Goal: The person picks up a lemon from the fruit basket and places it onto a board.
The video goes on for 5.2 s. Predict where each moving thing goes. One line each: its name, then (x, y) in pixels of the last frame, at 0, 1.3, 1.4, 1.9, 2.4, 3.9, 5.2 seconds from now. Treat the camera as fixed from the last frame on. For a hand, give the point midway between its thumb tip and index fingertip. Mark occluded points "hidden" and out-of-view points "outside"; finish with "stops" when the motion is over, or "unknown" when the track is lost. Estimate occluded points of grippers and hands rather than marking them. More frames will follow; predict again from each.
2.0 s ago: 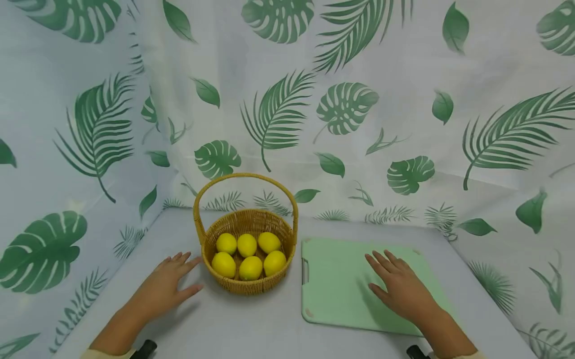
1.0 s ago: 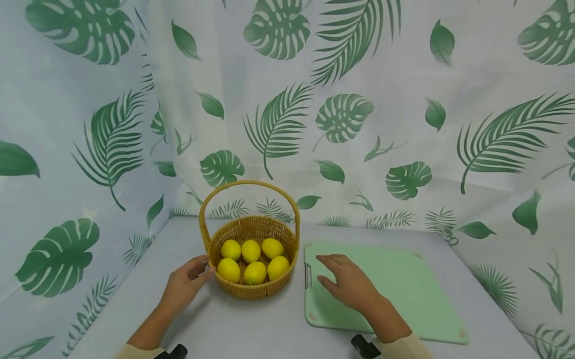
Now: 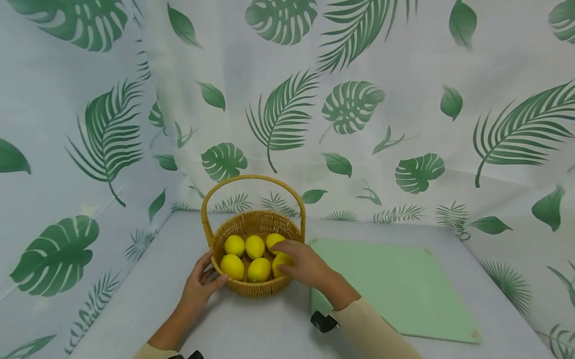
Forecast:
yellow lemon: (259, 270) (254, 271) (254, 271) (253, 270) (255, 269) (271, 260) (304, 253)
right hand: (284, 258) (266, 266) (265, 267) (267, 266) (265, 265) (280, 259) (311, 254)

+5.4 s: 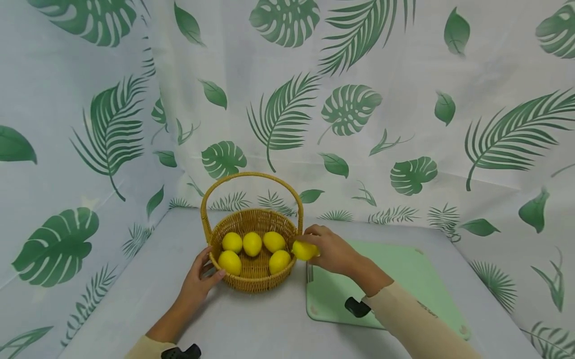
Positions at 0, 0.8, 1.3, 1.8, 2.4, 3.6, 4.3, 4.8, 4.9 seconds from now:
yellow lemon: (305, 250) (320, 251) (327, 253) (329, 252) stops
right hand: (311, 250) (326, 250) (334, 253) (337, 252) (336, 250) (335, 248) (337, 250) (333, 248) (332, 248)

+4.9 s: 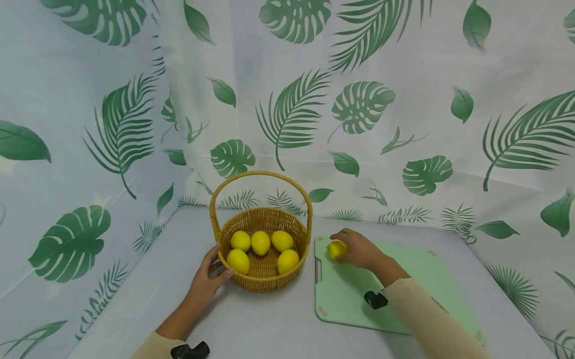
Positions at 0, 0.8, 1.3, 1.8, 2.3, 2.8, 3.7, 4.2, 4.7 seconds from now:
yellow lemon: (288, 261) (288, 261) (288, 261) (288, 261) (288, 261) (285, 263) (277, 263) (269, 265) (268, 265)
right hand: (342, 249) (335, 258) (323, 260) (312, 256) (296, 255) (286, 257) (282, 261) stops

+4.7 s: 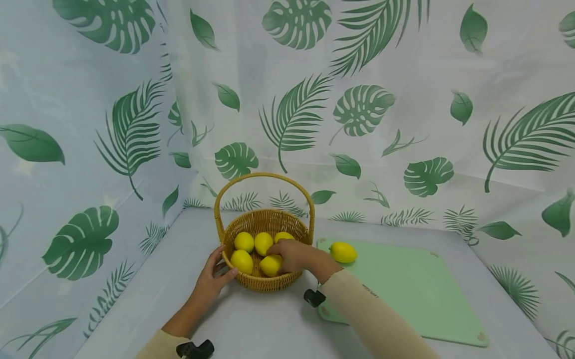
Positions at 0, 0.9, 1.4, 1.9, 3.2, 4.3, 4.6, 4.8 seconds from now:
yellow lemon: (271, 265) (273, 262) (277, 259) (280, 257) (286, 252) (307, 252) (314, 252) (320, 253)
right hand: (280, 263) (284, 259) (287, 258) (291, 255) (299, 250) (316, 251) (323, 252) (329, 252)

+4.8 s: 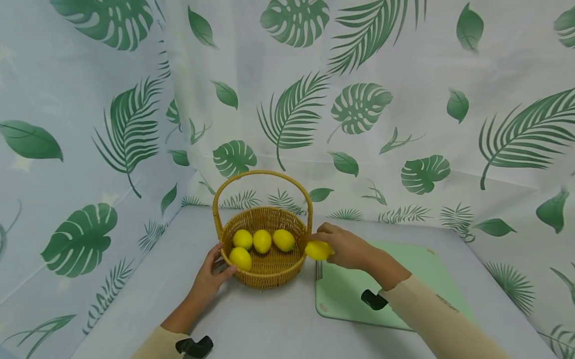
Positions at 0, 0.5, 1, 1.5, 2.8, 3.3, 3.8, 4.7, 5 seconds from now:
yellow lemon: (318, 250) (338, 247) (349, 248) (361, 250) (375, 254) stops
right hand: (327, 249) (345, 248) (359, 248) (369, 250) (384, 253) stops

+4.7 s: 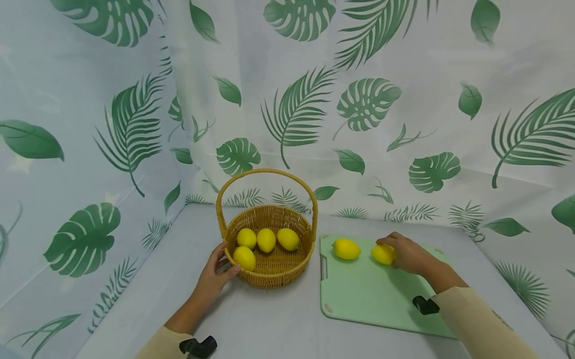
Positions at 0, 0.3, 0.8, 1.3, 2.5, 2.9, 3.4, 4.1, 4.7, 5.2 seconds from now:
right hand: (393, 253) (392, 254) (392, 254) (392, 254) (390, 252) (390, 251) (380, 247) (357, 243) (337, 245) (325, 247)

